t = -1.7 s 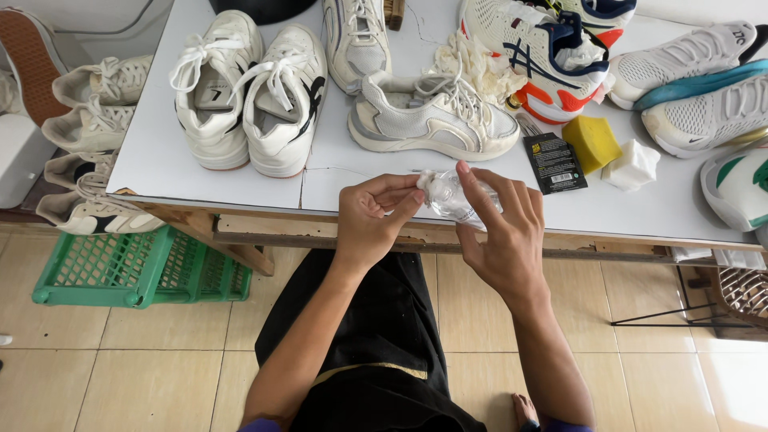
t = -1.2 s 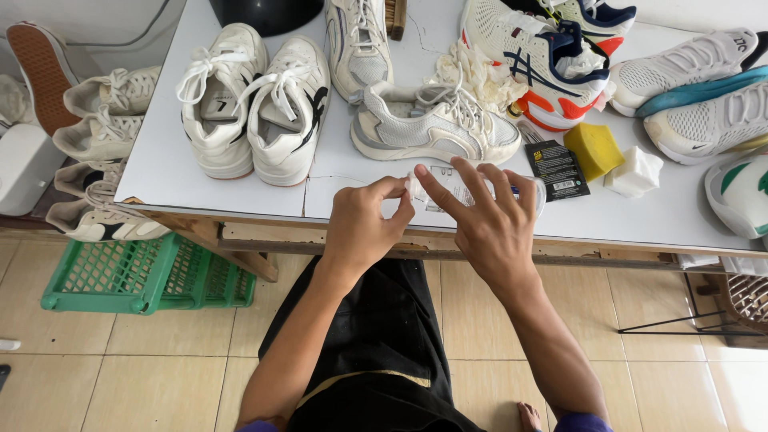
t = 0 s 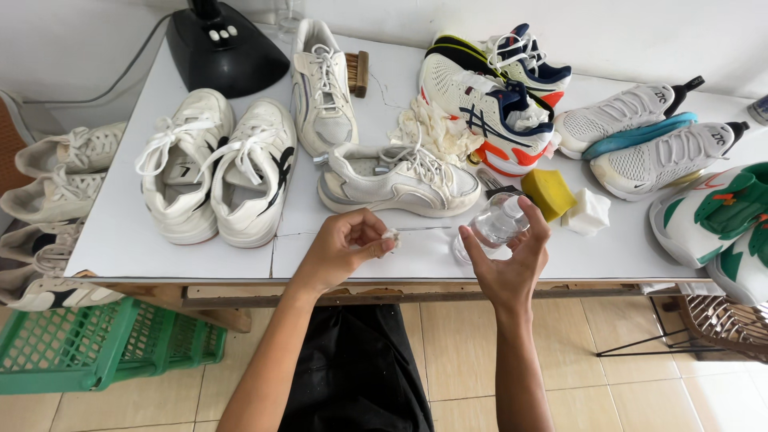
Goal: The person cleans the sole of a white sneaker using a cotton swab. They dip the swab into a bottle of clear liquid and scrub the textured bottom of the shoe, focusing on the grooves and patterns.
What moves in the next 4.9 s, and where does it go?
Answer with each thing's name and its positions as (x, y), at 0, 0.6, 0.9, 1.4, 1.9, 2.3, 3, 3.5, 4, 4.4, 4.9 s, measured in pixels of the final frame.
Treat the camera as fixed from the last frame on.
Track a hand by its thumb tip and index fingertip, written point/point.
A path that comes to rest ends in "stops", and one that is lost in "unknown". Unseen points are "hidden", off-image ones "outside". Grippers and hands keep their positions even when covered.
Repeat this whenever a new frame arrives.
clear plastic bottle: (493, 228) (511, 216) stops
thin metal swab stick: (425, 228) (425, 228) (425, 228) (425, 228) (425, 228) (415, 229) (433, 256) (438, 265) (445, 265) (433, 261) (418, 255)
left hand: (396, 247)/(388, 238) (398, 252)/(391, 242) (390, 250)/(389, 241) (390, 253)/(388, 239) (391, 255)/(390, 248) (377, 234)/(379, 228) (378, 234)/(383, 229) (379, 236)/(384, 230) (386, 241)/(386, 234) (387, 248)/(386, 243) (389, 255)/(389, 244)
right hand: (466, 230)/(528, 200) (482, 207)/(549, 188) (505, 234)/(542, 237) (397, 248)/(398, 249) (395, 250)/(396, 254) (415, 234)/(414, 225) (432, 259)/(431, 254) (435, 269)/(458, 253) (451, 250)/(429, 234) (395, 258)/(404, 251) (389, 265)/(394, 252)

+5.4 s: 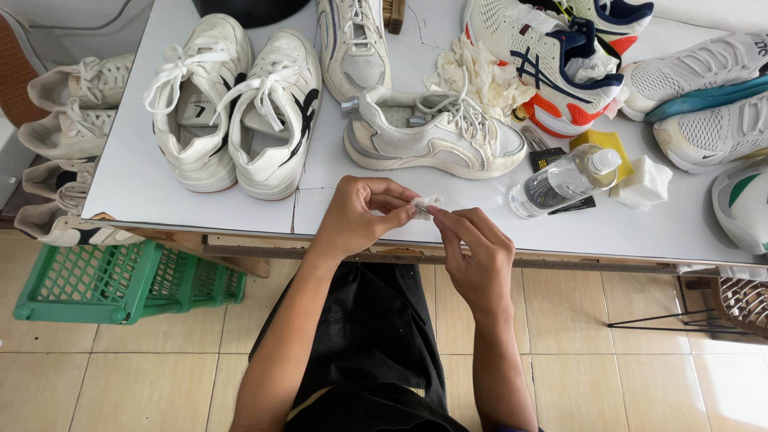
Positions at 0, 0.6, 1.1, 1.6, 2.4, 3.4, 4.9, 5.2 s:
small white cotton wad: (425, 208) (425, 219) (428, 221) (422, 218) (422, 226) (434, 192) (416, 212) (420, 217)
thin metal swab stick: (434, 212) (454, 238) hidden hidden hidden (463, 201) (444, 212) (450, 216)
left hand: (417, 217)/(419, 201) (419, 231)/(416, 216) (427, 239)/(425, 219) (423, 237)/(421, 220) (416, 233)/(410, 198) (414, 202)/(413, 195) (405, 201)/(357, 110) (376, 158)/(336, 103)
right hand: (439, 213)/(428, 209) (439, 227)/(432, 225) (426, 230)/(424, 226) (425, 222)/(421, 219) (420, 221)/(415, 213) (434, 195)/(435, 189) (416, 217)/(417, 208) (418, 221)/(419, 213)

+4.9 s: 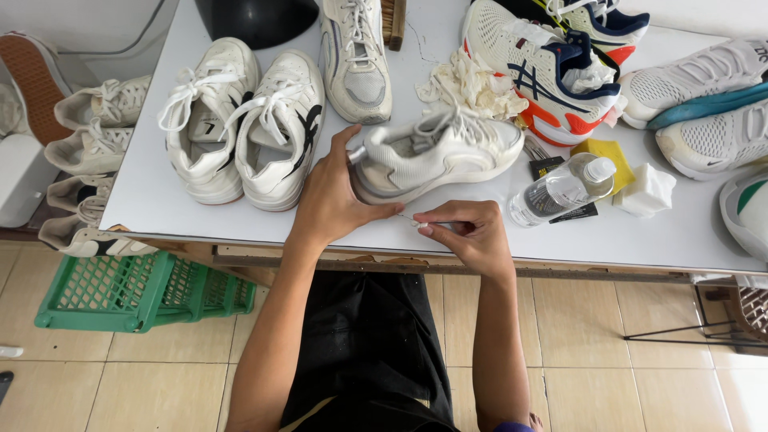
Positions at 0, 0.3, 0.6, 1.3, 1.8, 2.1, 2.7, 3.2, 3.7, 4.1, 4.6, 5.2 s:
small white cotton wad: (419, 223) (423, 228) (422, 223) (421, 221) (428, 211) (460, 188) (440, 188) (430, 191) (420, 195) (410, 198) (393, 186) (394, 186)
thin metal swab stick: (446, 223) (452, 227) (452, 222) (449, 221) (457, 217) (480, 201) (463, 200) (455, 206) (446, 212) (439, 218) hidden hidden
white and grey mesh sneaker: (434, 155) (435, 164) (434, 166) (431, 168) (430, 168) (425, 171) (424, 171) (421, 171) (423, 173) stops
left hand: (407, 213)/(361, 126) (377, 172)/(341, 120) (373, 154)/(342, 122) (374, 160)/(349, 147) (425, 166)/(419, 119) (415, 159)/(419, 133) (410, 159)/(411, 128) (412, 161)/(415, 131) (415, 166)/(416, 120) (404, 157)/(417, 130) (401, 159)/(414, 129) (412, 169)/(414, 134)
right hand: (419, 228)/(419, 219) (421, 232)/(422, 224) (421, 228)/(422, 218) (421, 226)/(420, 217) (427, 211)/(425, 204) (466, 194)/(461, 184) (450, 191)/(445, 184) (421, 201)/(405, 201) (425, 212)/(407, 208) (422, 202)/(406, 193) (414, 193)/(397, 191) (416, 193)/(400, 193)

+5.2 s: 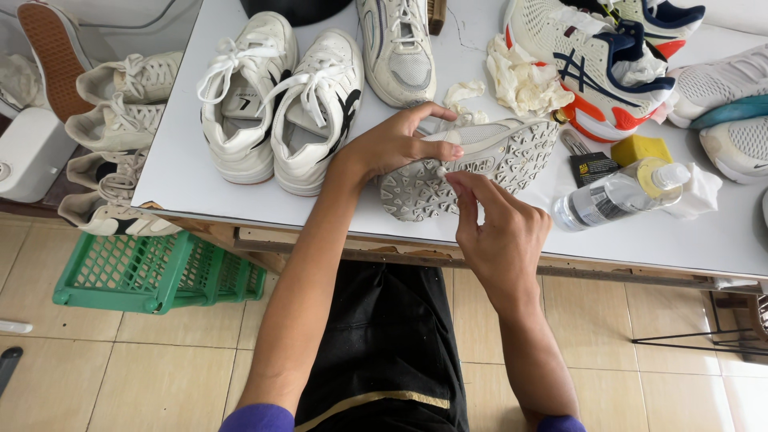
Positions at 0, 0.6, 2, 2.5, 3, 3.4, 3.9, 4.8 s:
small white cotton wad: (443, 173) (449, 170) (429, 181) (438, 180) (455, 178) (465, 186) (435, 188) (426, 192)
left hand: (457, 156)/(456, 121) (454, 156)/(456, 121) (455, 156)/(461, 122) (456, 159)/(462, 126) (460, 157)/(464, 125) (462, 159)/(468, 121) (459, 160)/(475, 119) (461, 160)/(469, 124)
right hand: (466, 181)/(450, 180) (472, 179)/(458, 180) (453, 189)/(436, 186) (460, 187)/(447, 187) (476, 184)/(466, 185) (486, 194)/(472, 188) (460, 198)/(440, 193) (447, 200)/(436, 194)

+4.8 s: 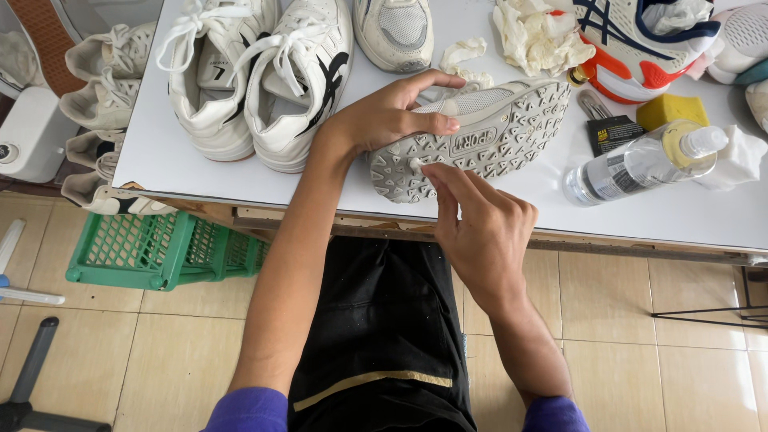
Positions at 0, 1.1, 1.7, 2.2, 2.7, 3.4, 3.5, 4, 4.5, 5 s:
small white cotton wad: (416, 166) (387, 176) (385, 186) (385, 185) (373, 177) (450, 186) (455, 185) (447, 218) (447, 206) (425, 227)
left hand: (457, 127)/(469, 86) (458, 127)/(469, 88) (454, 127)/(460, 89) (463, 127)/(466, 85) (461, 124)/(466, 85) (458, 122)/(444, 50) (449, 145)/(459, 120) (451, 234)/(443, 214) (446, 219)/(432, 200) (427, 245)/(428, 217)
right hand: (440, 174)/(427, 167) (424, 181)/(396, 182) (424, 189)/(406, 195) (416, 188)/(405, 194) (405, 184)/(392, 189) (464, 190)/(461, 187) (470, 190)/(465, 186) (464, 223)/(456, 212) (457, 212)/(458, 208) (448, 236)/(439, 228)

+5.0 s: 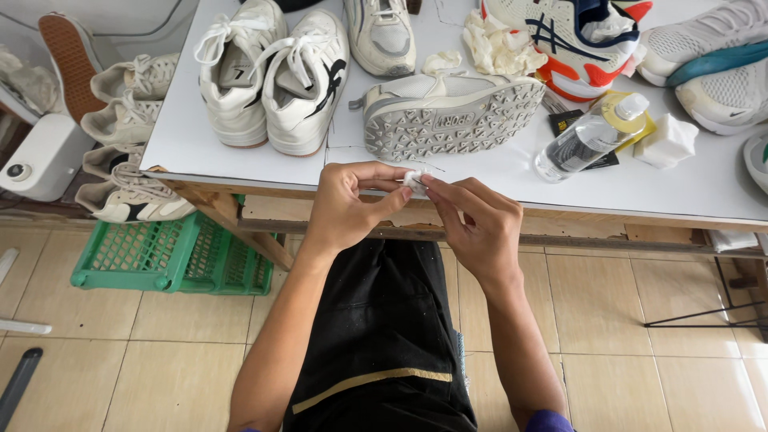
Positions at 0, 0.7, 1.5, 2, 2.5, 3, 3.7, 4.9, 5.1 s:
small white cotton wad: (414, 181) (394, 215) (459, 126) (500, 138) (441, 148) hidden hidden (379, 142) hidden
left hand: (416, 193)/(416, 174) (401, 220)/(401, 203) (406, 174)/(411, 85) (397, 166)/(404, 86) (421, 183)/(434, 100) (410, 194)/(415, 102) (404, 174)/(415, 101) stops
right hand: (434, 189)/(425, 181) (401, 211)/(393, 209) (458, 128)/(457, 119) (501, 141)/(500, 128) (446, 150)/(442, 138) (399, 145)/(381, 154) (405, 152)/(375, 154) (407, 138)/(392, 146) (408, 141)/(394, 154)

